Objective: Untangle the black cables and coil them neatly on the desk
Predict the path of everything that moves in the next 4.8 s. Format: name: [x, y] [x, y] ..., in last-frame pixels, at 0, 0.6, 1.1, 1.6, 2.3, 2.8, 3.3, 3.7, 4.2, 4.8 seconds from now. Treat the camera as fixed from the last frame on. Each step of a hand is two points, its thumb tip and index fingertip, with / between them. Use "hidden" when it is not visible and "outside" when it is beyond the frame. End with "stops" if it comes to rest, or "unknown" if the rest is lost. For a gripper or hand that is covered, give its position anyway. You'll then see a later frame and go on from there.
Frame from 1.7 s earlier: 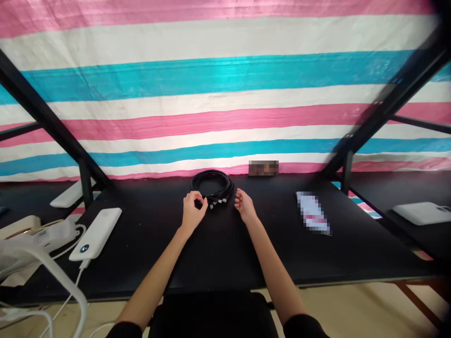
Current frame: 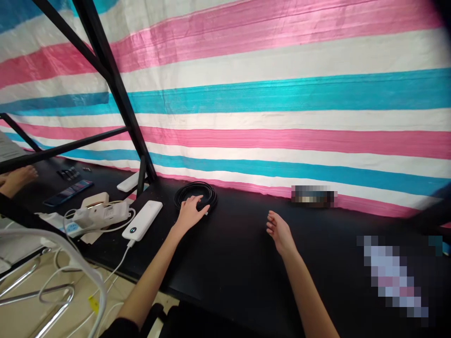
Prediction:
single black cable: hidden [179, 193] [224, 202] [241, 242] [252, 241] [251, 215] [250, 217] [253, 231] [250, 237] [244, 224]
left hand: [207, 206]/[204, 198] [188, 186]/[191, 189] [244, 227]/[245, 221] [240, 222]/[239, 211] [240, 216]/[246, 217] [219, 198]/[222, 198] [225, 201]/[227, 199] [235, 211]/[236, 219] [240, 216]/[237, 230] [230, 205]/[227, 221]
right hand: [269, 214]/[269, 213] [271, 214]/[271, 212] [269, 213]/[261, 212] [256, 226]/[254, 217] [277, 210]/[278, 214] [318, 213]/[315, 213] [299, 209]/[295, 210] [309, 213]/[305, 213] [283, 208]/[276, 209] [259, 218]/[257, 215]

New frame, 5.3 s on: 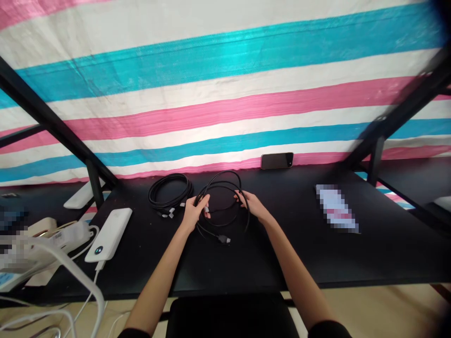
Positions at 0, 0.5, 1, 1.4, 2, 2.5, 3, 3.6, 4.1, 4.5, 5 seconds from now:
single black cable: [223, 205] [217, 198] [224, 198] [224, 197] [221, 195] [220, 206] [203, 185] [224, 192] [220, 206] stops
left hand: [210, 196]/[207, 206] [187, 185]/[197, 195] [186, 185]/[189, 194] [186, 185]/[190, 186] [198, 191]/[199, 186] [195, 190]/[200, 197] [156, 186]/[166, 184] [183, 186]/[185, 187] [197, 193]/[200, 195] [195, 191]/[197, 191] [199, 193]/[197, 193]
right hand: [237, 192]/[236, 192] [239, 187]/[240, 187] [273, 179]/[273, 181] [283, 177]/[275, 180] [254, 180]/[250, 183] [231, 192]/[235, 189] [261, 177]/[255, 183] [298, 163]/[292, 170] [244, 183]/[240, 193] [243, 185]/[233, 183] [241, 187]/[240, 187]

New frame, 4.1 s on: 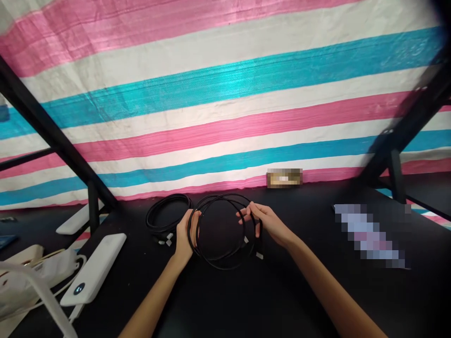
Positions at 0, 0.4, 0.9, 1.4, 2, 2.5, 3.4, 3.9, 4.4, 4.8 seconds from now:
single black cable: [223, 231] [221, 229] [223, 227] [232, 221] [230, 257] [233, 256] [227, 229] [223, 227] [215, 227] [215, 221]
left hand: [197, 214]/[200, 217] [194, 212]/[198, 212] [199, 215]/[197, 214] [209, 222]/[203, 214] [198, 216]/[208, 223] [204, 216]/[213, 220] [186, 207]/[192, 224] [187, 224]/[185, 238] [169, 210]/[174, 227] [148, 206]/[156, 224]
right hand: [249, 202]/[246, 215] [248, 205]/[236, 203] [246, 207]/[245, 207] [252, 203]/[249, 204] [240, 212]/[232, 218] [240, 213]/[239, 220] [306, 193]/[292, 197] [252, 207]/[253, 214] [242, 216]/[244, 231] [275, 200]/[270, 215]

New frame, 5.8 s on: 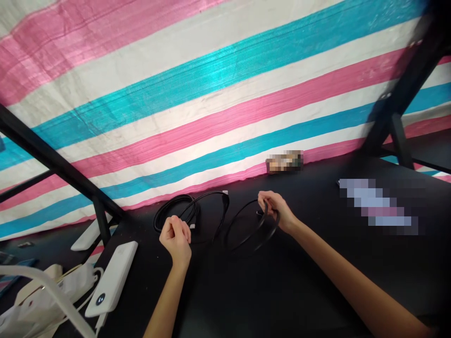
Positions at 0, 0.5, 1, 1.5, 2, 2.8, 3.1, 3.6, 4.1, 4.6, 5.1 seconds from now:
single black cable: [233, 223] [233, 234] [234, 235] [238, 236] [231, 234] [227, 235] [227, 234] [222, 230] [229, 224] [228, 222] [225, 222]
left hand: [176, 215]/[180, 234] [184, 219]/[188, 237] [190, 219]/[192, 237] [204, 225]/[206, 239] [195, 214]/[198, 231] [187, 210]/[194, 226] [184, 212]/[193, 226] [173, 214]/[185, 227] [199, 212]/[198, 234] [201, 211]/[206, 213] [192, 210]/[198, 212]
right hand: [259, 192]/[266, 207] [244, 208]/[241, 198] [242, 210]/[234, 193] [237, 218]/[237, 189] [239, 209]/[233, 205] [244, 200]/[232, 202] [237, 213]/[233, 199] [240, 211]/[240, 210] [252, 193]/[252, 188] [252, 194]/[251, 189] [246, 199]/[247, 194]

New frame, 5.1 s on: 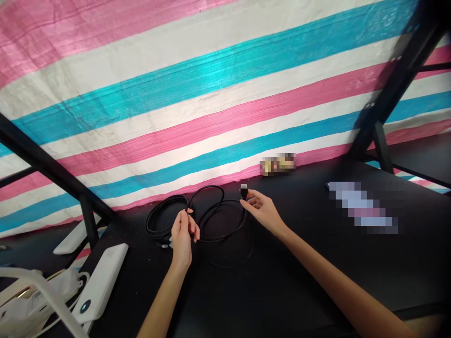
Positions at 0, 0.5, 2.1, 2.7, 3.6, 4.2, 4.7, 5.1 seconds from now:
single black cable: [220, 223] [220, 222] [221, 207] [224, 211] [220, 221] [221, 223] [223, 224] [219, 218]
left hand: [187, 211]/[192, 213] [190, 210]/[198, 215] [210, 221]/[203, 211] [206, 216]/[196, 207] [199, 214]/[200, 211] [175, 211]/[166, 234] [184, 210]/[188, 219] [176, 212]/[181, 205]
right hand: [240, 200]/[241, 195] [233, 216]/[240, 185] unknown

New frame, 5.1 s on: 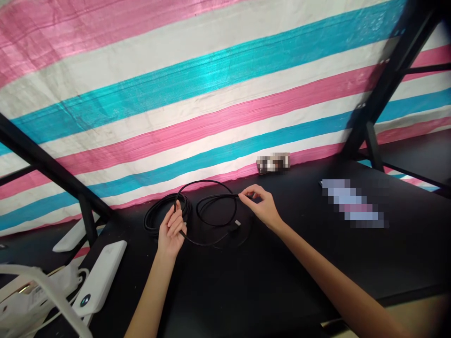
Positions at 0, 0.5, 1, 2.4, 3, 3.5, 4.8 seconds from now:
single black cable: [215, 214] [219, 221] [231, 220] [229, 239] [208, 214] [198, 210] [219, 220]
left hand: [174, 209]/[179, 202] [183, 211]/[187, 205] [198, 211]/[202, 212] [208, 214]/[208, 218] [175, 210]/[185, 214] [173, 207]/[182, 215] [190, 210]/[197, 209]
right hand: [240, 195]/[243, 197] [245, 191]/[244, 192] [261, 179]/[258, 189] [235, 201]/[233, 201] [237, 198]/[236, 199] [230, 210]/[229, 200] [234, 202]/[232, 202]

